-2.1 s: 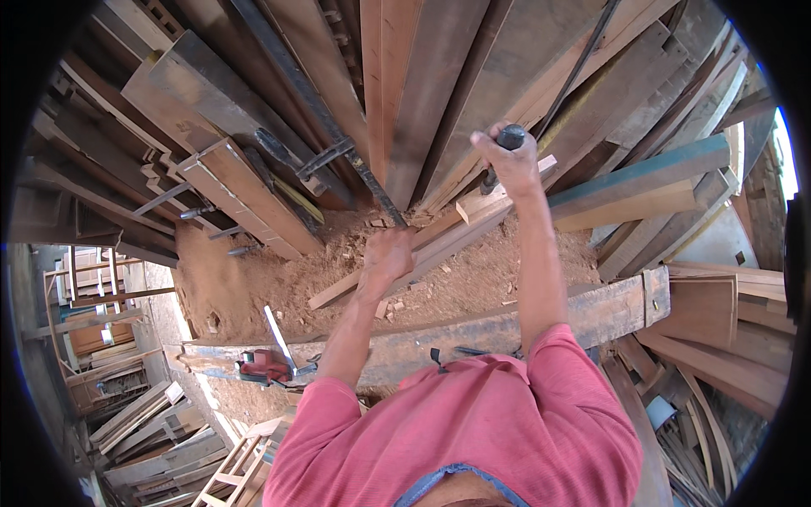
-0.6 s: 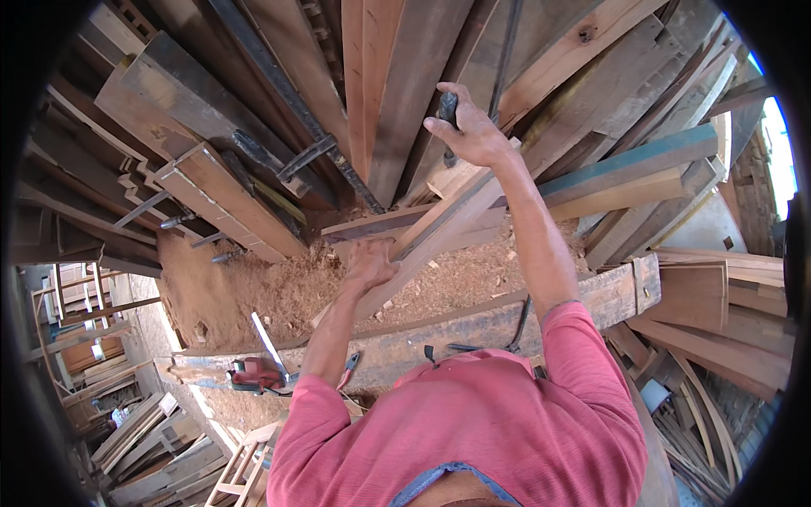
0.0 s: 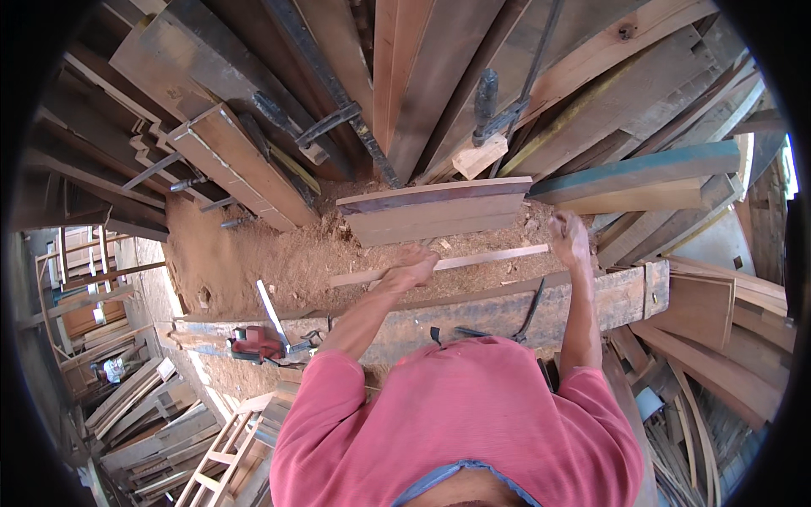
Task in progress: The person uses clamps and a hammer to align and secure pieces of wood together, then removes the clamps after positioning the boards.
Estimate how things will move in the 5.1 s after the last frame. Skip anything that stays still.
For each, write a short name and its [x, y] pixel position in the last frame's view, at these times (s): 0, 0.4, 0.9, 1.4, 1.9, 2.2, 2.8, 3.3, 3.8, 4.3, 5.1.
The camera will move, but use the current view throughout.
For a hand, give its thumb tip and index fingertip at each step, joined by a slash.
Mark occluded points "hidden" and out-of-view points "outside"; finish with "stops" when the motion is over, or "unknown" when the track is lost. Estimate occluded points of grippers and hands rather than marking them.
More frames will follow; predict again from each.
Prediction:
long steel bar clamp with small dark pad: [347, 108] [347, 108] [347, 108] [347, 108] [347, 108] [348, 119] [327, 180] [323, 221] [312, 270] [249, 242] [368, 84]
long steel bar clamp with pale wood block: [523, 101] [523, 101] [523, 101] [523, 101] [523, 101] [543, 75] [500, 116] [519, 141] [534, 119] [568, 131] [568, 130]
short pale wooden board: [440, 265] [433, 267] [433, 253] [429, 241] [434, 248] stops
left hand: [422, 273]/[428, 264] [424, 269]/[428, 267] [411, 256]/[409, 240] [398, 232]/[380, 210] [384, 130]/[369, 127] [376, 139]/[370, 135] [381, 198]/[382, 200] [377, 209]/[375, 215] [355, 229]/[352, 239] [297, 198]/[298, 218] [380, 125]/[355, 125]
right hand: [550, 221]/[555, 214] [498, 242]/[500, 231] [544, 98]/[564, 84] [543, 138]/[553, 127] [549, 78]/[577, 64] [549, 40]/[548, 34] [500, 89]/[492, 103] [519, 125]/[504, 138] [543, 101]/[525, 112] [595, 124]/[567, 121] [587, 125]/[561, 127]

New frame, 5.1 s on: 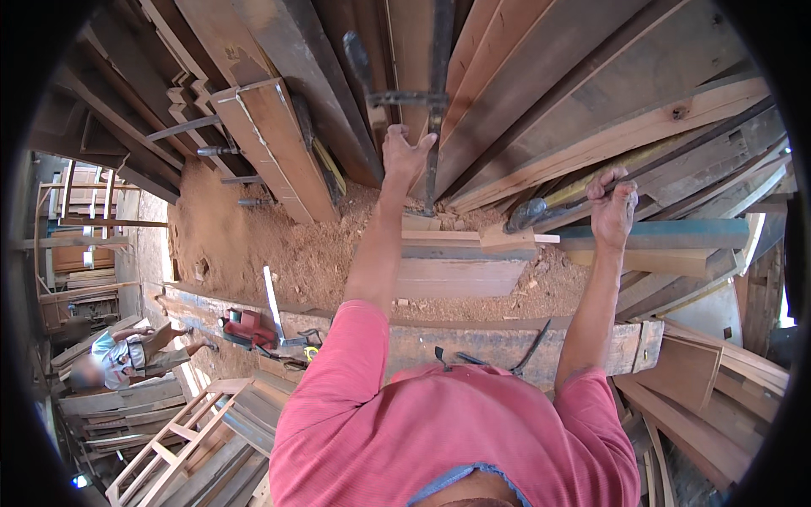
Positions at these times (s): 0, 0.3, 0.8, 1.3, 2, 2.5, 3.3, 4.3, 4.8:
long steel bar clamp with small dark pad: [437, 100] [466, 98] stops
long steel bar clamp with pale wood block: [606, 188] [606, 209] [597, 224] [576, 191] [563, 156] [513, 108] [555, 134] stops
short pale wooden board: [454, 271] [454, 271] [444, 275] [460, 303] [453, 294] [456, 291] [456, 282] [450, 285] [461, 313]
short board with dark red stripe: [456, 238] [456, 238] [446, 247] [459, 286] [452, 281] [455, 274] [460, 262] [453, 265] [461, 292]
left hand: [432, 141]/[407, 135] [429, 253]/[423, 220] [418, 257]/[422, 245] [414, 305]/[423, 291] [423, 308]/[420, 280] [420, 301]/[416, 277] [415, 298]/[415, 264] [411, 300]/[406, 268] [430, 326]/[421, 298]
right hand: [632, 191]/[607, 187] [637, 215]/[608, 201] [622, 232]/[598, 220] [608, 171]/[587, 173] [651, 100]/[622, 98] [517, 80]/[533, 65] [625, 247]/[620, 245] [577, 207]/[578, 203] [487, 303]/[496, 283]

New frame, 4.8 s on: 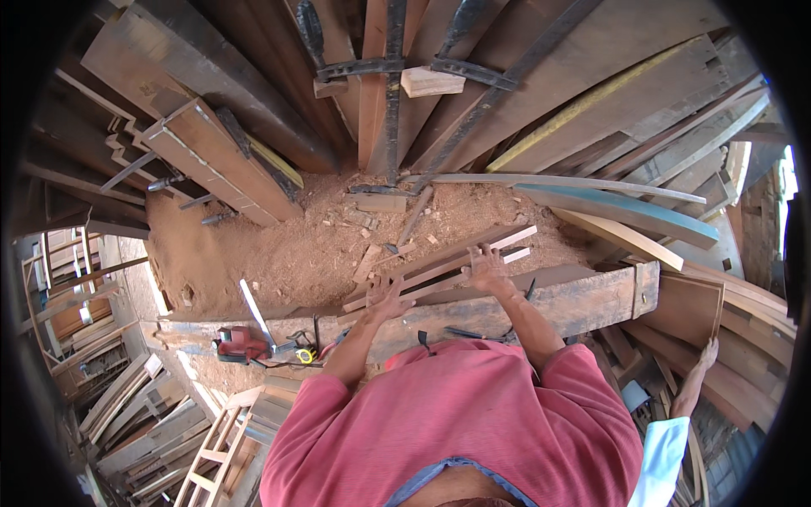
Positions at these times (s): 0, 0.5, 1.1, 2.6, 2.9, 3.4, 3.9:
long steel bar clamp with small dark pad: [394, 65] [394, 65] [395, 56] [262, 129] [263, 104] [280, 80] [293, 83]
long steel bar clamp with pale wood block: [507, 82] [507, 82] [516, 79] [416, 117] [368, 75] [334, 57] [341, 54]
left hand: [413, 304]/[399, 277] [413, 291]/[398, 269] [420, 22]/outside [231, 104]/[264, 105] [218, 62]/[241, 61] [317, 100]/[288, 83] [390, 239]/[370, 215]
right hand: [466, 270]/[473, 248] [469, 271]/[475, 261] [549, 59]/[561, 56] [411, 86]/[411, 88] [354, 62]/[379, 30] [353, 79]/[361, 43] [531, 217]/[532, 218]

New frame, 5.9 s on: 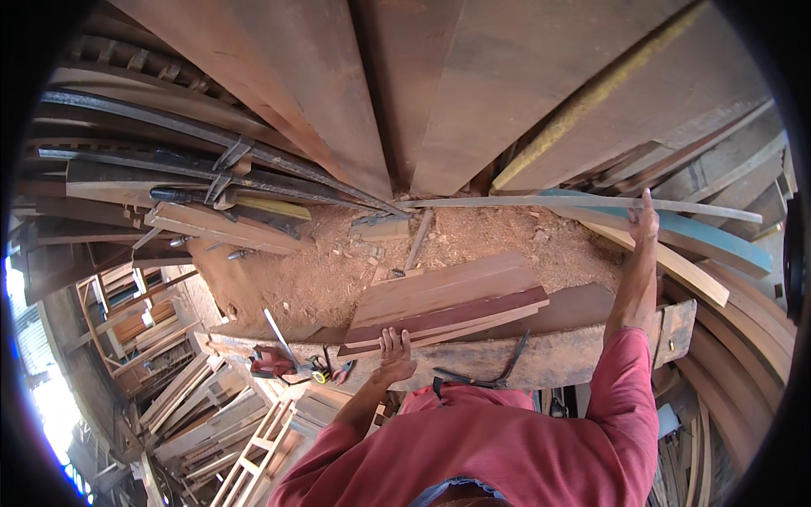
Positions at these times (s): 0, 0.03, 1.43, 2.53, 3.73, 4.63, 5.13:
long steel bar clamp with small dark pad: [228, 176] [228, 176] [226, 168] [215, 381] [201, 327] [210, 338] [218, 304]
long steel bar clamp with pale wood block: [243, 147] [243, 147] [237, 153] [214, 349] [197, 306] [209, 327] [222, 300]
long plank with a knot: [615, 202] [613, 200] [581, 224] [238, 346] [195, 118] [183, 146] [183, 146]
left hand: [417, 363]/[403, 331] [417, 363]/[403, 331] [184, 119]/[180, 139] [224, 334]/[222, 342] [211, 289]/[207, 296] [199, 300]/[203, 306] [212, 278]/[216, 290]
right hand: [646, 188]/[638, 197] [644, 187]/[638, 196] [608, 223]/[614, 186] [343, 282]/[381, 173] [278, 164]/[281, 113] [547, 308]/[554, 305] [543, 354]/[549, 349]

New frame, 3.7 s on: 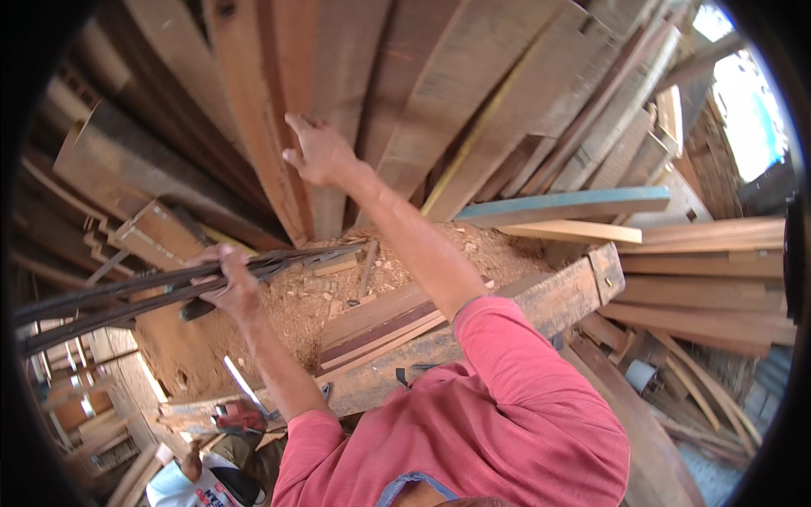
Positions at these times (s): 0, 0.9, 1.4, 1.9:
long steel bar clamp with small dark pad: [209, 286] [197, 294] [226, 230] [245, 160]
long steel bar clamp with pale wood block: [203, 270] [198, 279] [236, 215] [260, 150]
long plank with a knot: [253, 95] [244, 109] stops
left hand: [224, 249]/[216, 259] [201, 270]/[202, 281] [223, 242]/[223, 258] [213, 158]/[198, 151]
right hand: [289, 157]/[296, 120] [493, 289]/[497, 288] [503, 328]/[506, 325] [511, 363]/[513, 367]

